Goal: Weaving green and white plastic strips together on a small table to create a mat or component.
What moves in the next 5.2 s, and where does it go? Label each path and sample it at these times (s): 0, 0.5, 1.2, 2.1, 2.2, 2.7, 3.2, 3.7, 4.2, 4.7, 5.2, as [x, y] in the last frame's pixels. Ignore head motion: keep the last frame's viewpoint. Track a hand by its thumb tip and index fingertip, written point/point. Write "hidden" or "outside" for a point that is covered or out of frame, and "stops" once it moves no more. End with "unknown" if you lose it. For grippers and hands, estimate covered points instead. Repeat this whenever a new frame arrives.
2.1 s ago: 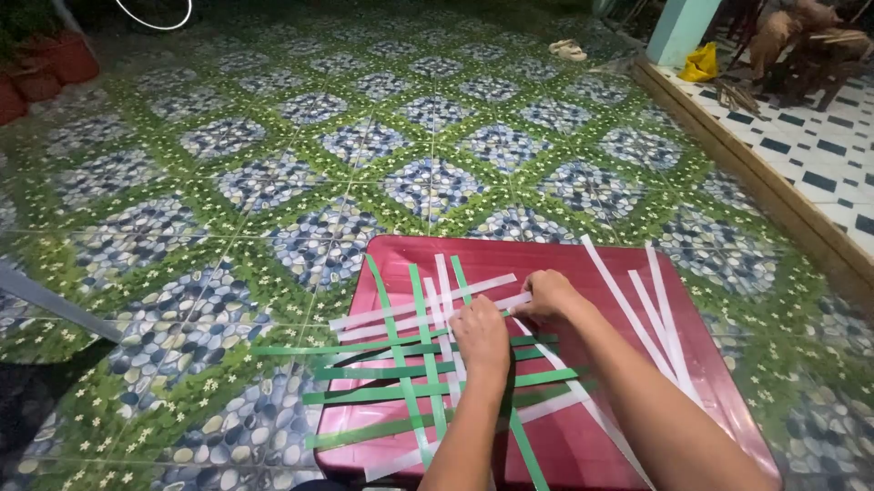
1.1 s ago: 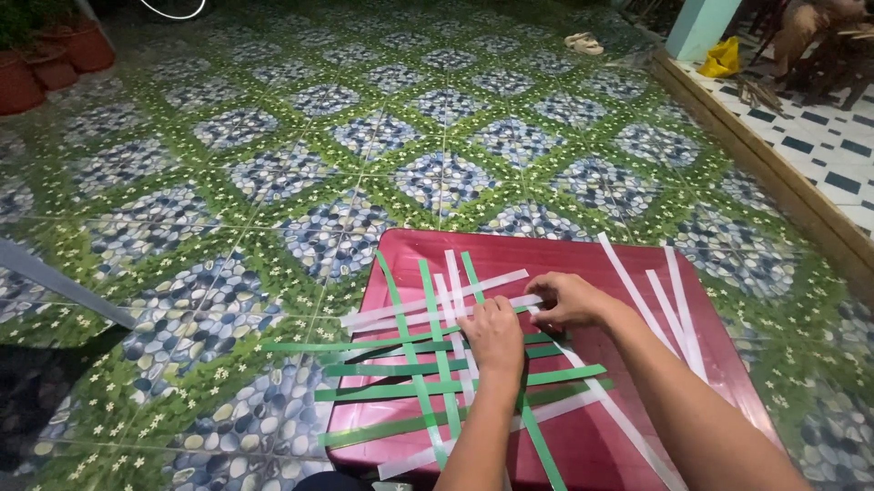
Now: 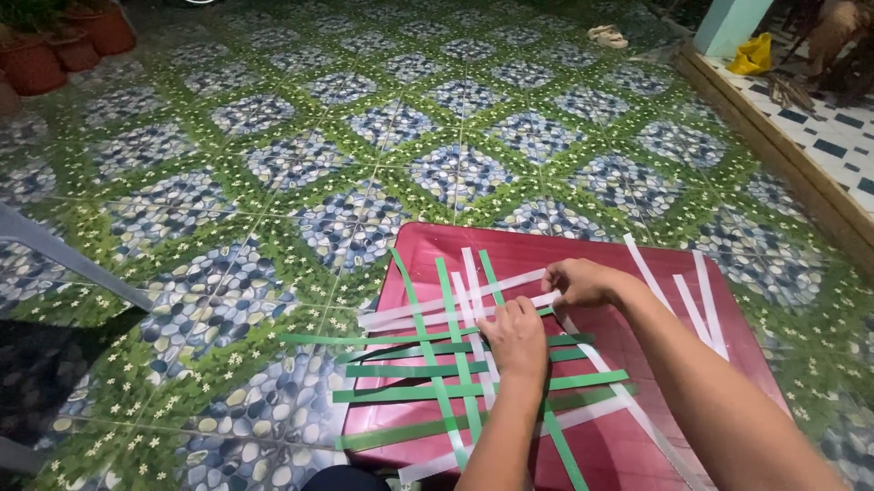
white plastic strip: [612, 381] [607, 375] [566, 375] [563, 366] [560, 367] [561, 369] [558, 368] [549, 365] [537, 365] stops
left hand: [516, 313]/[521, 303] [519, 312]/[521, 300] [521, 315]/[519, 295] [531, 317]/[500, 292] [530, 316]/[495, 291] [528, 312]/[494, 284] [513, 307]/[487, 294] [482, 308]/[445, 291] [469, 310]/[425, 294] [467, 305]/[428, 300] [457, 306]/[444, 316]
right hand: [554, 307]/[545, 294] [545, 294]/[540, 289] [502, 269]/[500, 261] [498, 263]/[494, 252] [508, 271]/[502, 258] [537, 301]/[519, 281] [543, 306]/[527, 296] [518, 296]/[512, 292] [482, 310]/[469, 295] [488, 307]/[472, 300] [495, 307]/[488, 313]

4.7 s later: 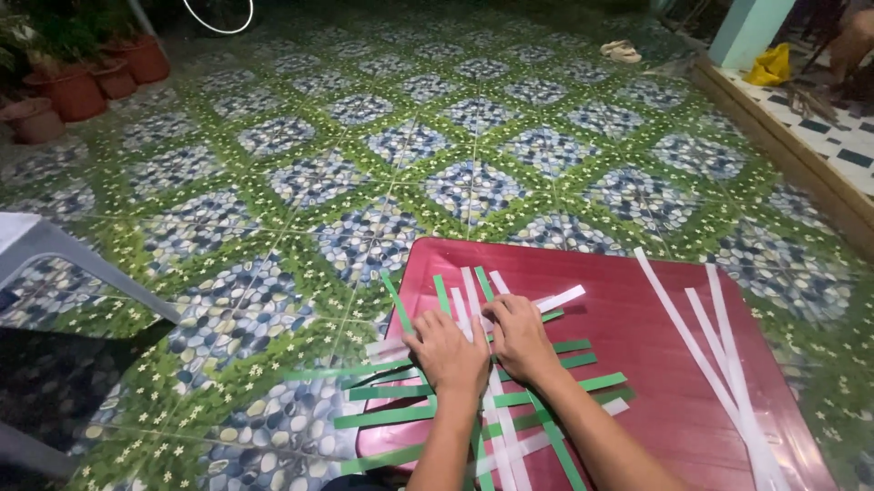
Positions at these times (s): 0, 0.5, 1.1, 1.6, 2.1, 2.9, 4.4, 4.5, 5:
left hand: [478, 319]/[440, 314] [468, 320]/[455, 330] [452, 333]/[445, 324] [461, 341]/[459, 330] [459, 347]/[459, 333] [463, 345]/[459, 331] [487, 361]/[472, 324] [485, 359]/[473, 324] [473, 356]/[469, 328]
right hand: [499, 321]/[483, 314] [505, 322]/[499, 327] [506, 422]/[509, 374] [499, 421]/[501, 377] [507, 460]/[482, 342] [493, 433]/[482, 337] [486, 424]/[490, 333] [485, 424]/[488, 329] [484, 422]/[495, 323]

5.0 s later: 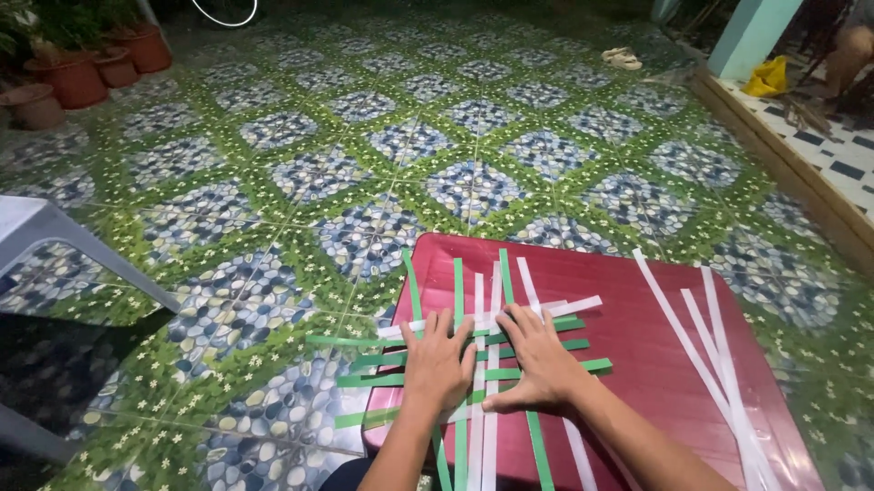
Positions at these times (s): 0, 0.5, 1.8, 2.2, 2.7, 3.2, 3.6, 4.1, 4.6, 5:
woven green and white strip mat: [478, 357] [478, 362] [477, 368] [477, 371] [473, 368] [482, 370] [483, 366] [513, 364] [548, 345] [551, 343]
white plastic strip: [557, 368] [558, 372] [560, 378] [561, 381] [557, 377] [560, 376] [555, 358] [585, 352] [576, 286] [582, 287]
left hand: [474, 345]/[471, 319] [470, 339]/[466, 335] [465, 341]/[461, 341] [467, 339]/[457, 344] [459, 350]/[457, 338] [461, 346]/[453, 323] [438, 360]/[429, 326] [461, 366]/[424, 326] [486, 361]/[483, 324] [496, 340]/[467, 342]
right hand: [484, 409]/[496, 315] [482, 408]/[498, 330] [482, 405]/[499, 328] [481, 407]/[499, 336] [498, 385]/[517, 323] [520, 436]/[545, 389] [544, 418]/[552, 366] [543, 468]/[538, 388] [595, 409]/[568, 389] [557, 375]/[559, 356]

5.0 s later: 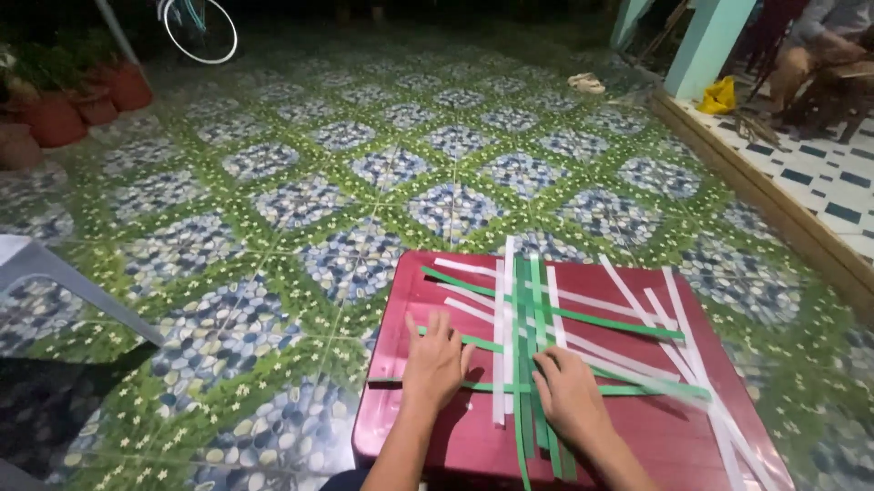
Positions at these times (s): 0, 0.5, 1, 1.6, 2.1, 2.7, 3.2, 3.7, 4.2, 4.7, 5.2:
woven green and white strip mat: [527, 345] [522, 338] [520, 336] [524, 330] stops
left hand: [476, 345]/[449, 349] [480, 339]/[463, 342] [475, 338]/[467, 347] [496, 319]/[485, 311] [503, 319]/[492, 319] [518, 349]/[521, 322] [569, 435]/[582, 401] [558, 431]/[549, 426] [565, 437]/[577, 415] [565, 433]/[580, 405] [567, 429]/[582, 404]
right hand: [534, 375]/[536, 357] [536, 362]/[542, 337] [537, 342]/[542, 334] [541, 333]/[546, 323] [542, 331]/[546, 324] [542, 333]/[545, 326] [543, 333]/[545, 326] [492, 380]/[480, 365] [505, 371]/[493, 366] [534, 354]/[531, 347] [523, 349]/[516, 347]

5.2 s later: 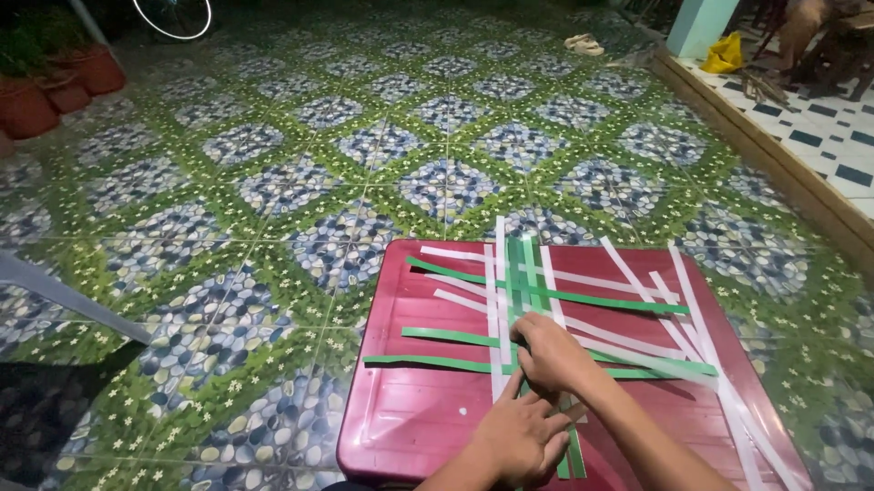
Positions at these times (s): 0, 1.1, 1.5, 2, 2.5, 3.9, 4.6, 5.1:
left hand: [572, 435]/[588, 404] [569, 433]/[582, 406] [569, 432]/[580, 405] [569, 433]/[570, 415] [569, 433]/[582, 403] stops
right hand: [523, 346]/[515, 342] [524, 333]/[520, 325] [516, 322]/[519, 319] [518, 318]/[511, 319] [515, 330]/[519, 324] [514, 308]/[517, 298] [512, 314]/[511, 312] [523, 326]/[508, 311]

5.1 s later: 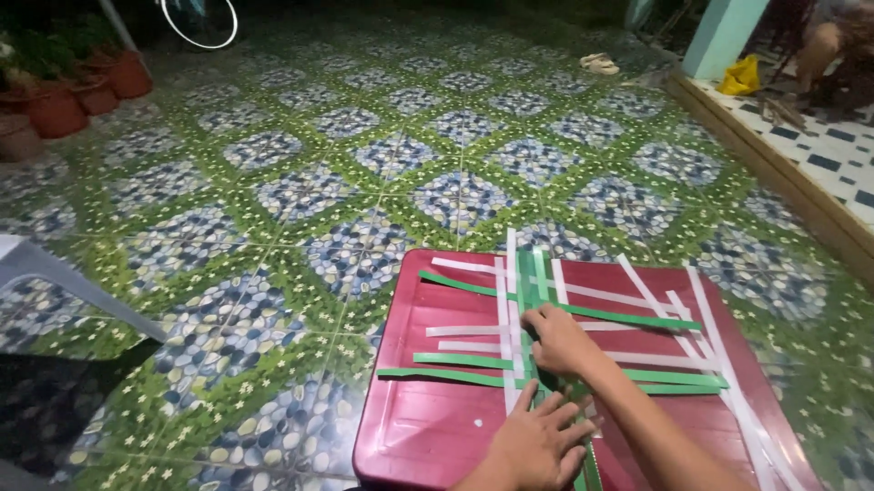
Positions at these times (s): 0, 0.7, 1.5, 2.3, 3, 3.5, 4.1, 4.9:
right hand: [538, 341]/[523, 325] [534, 355]/[521, 325] [542, 358]/[542, 329] [538, 352]/[541, 335] [545, 329]/[546, 339] [542, 334]/[545, 340] [525, 306]/[525, 299] [524, 318]/[530, 312]

